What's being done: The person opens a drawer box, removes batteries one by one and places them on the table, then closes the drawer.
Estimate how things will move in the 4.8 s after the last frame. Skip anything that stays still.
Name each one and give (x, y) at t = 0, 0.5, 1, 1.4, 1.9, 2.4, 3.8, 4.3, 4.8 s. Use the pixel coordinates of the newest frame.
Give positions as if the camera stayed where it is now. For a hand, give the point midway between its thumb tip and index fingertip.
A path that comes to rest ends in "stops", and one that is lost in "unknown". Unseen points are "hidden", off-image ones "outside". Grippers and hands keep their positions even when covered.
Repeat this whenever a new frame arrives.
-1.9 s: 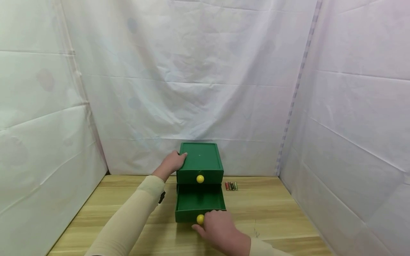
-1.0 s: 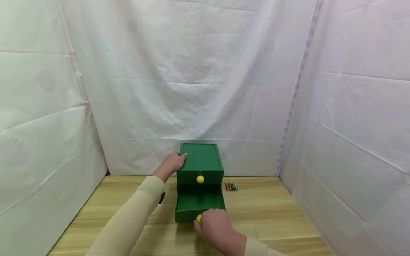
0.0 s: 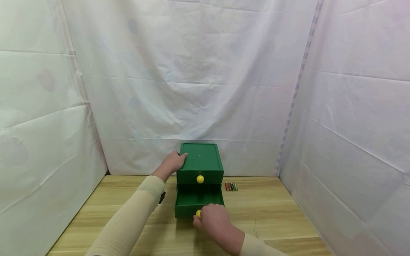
green drawer with yellow knob: (199, 203) (198, 201) (196, 198) (196, 197) (196, 195) (196, 194) (197, 191) stops
right hand: (199, 224) (199, 218) (199, 214) (198, 211) (198, 207) (198, 205) (198, 200) (196, 215) (194, 213)

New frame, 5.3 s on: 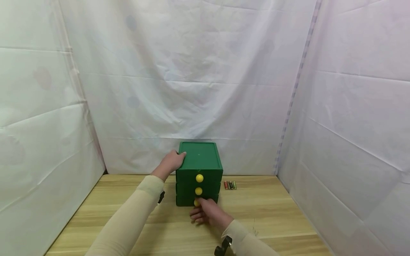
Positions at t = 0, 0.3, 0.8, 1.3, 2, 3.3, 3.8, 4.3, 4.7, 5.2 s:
green drawer with yellow knob: (195, 201) (196, 202) (196, 202) (196, 202) (196, 203) (198, 209) (198, 211) (198, 213) stops
right hand: (194, 207) (194, 206) (195, 206) (195, 206) (195, 209) (195, 223) (195, 225) (195, 230) (195, 233) (194, 236)

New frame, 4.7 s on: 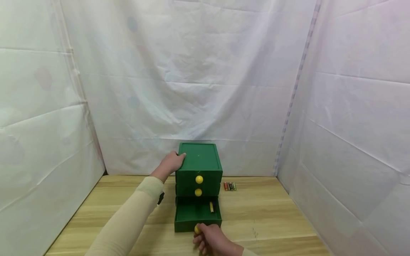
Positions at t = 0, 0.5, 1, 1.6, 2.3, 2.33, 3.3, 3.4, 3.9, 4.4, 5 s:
right hand: (195, 234) (194, 237) (195, 240) (195, 243) (195, 245) (195, 245) (197, 225) (198, 218) (195, 213) (204, 218) (208, 217)

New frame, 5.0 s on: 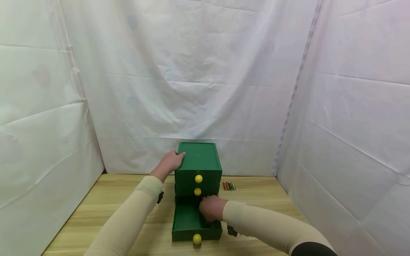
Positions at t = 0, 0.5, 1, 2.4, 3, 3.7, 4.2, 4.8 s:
yellow battery: hidden hidden hidden hidden hidden (203, 210) (206, 201) (215, 197)
right hand: (207, 217) (208, 217) (209, 218) (208, 217) (203, 218) (202, 214) (205, 205) (214, 201)

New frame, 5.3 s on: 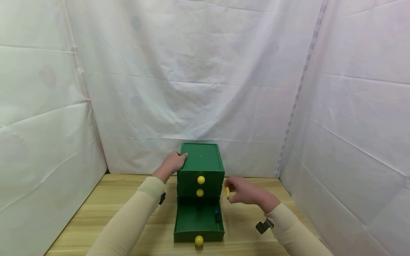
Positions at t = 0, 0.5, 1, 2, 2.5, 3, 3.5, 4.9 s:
yellow battery: (227, 192) (237, 186) (239, 182) (239, 181) (240, 180) (240, 179) (240, 179) (238, 186)
right hand: (227, 196) (237, 189) (238, 185) (238, 184) (238, 183) (238, 182) (239, 182) (239, 189)

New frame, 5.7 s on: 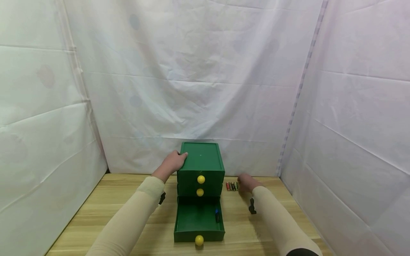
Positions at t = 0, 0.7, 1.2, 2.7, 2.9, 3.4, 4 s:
right hand: (239, 189) (237, 181) (232, 185) (206, 211) (206, 215) (206, 219) (212, 220)

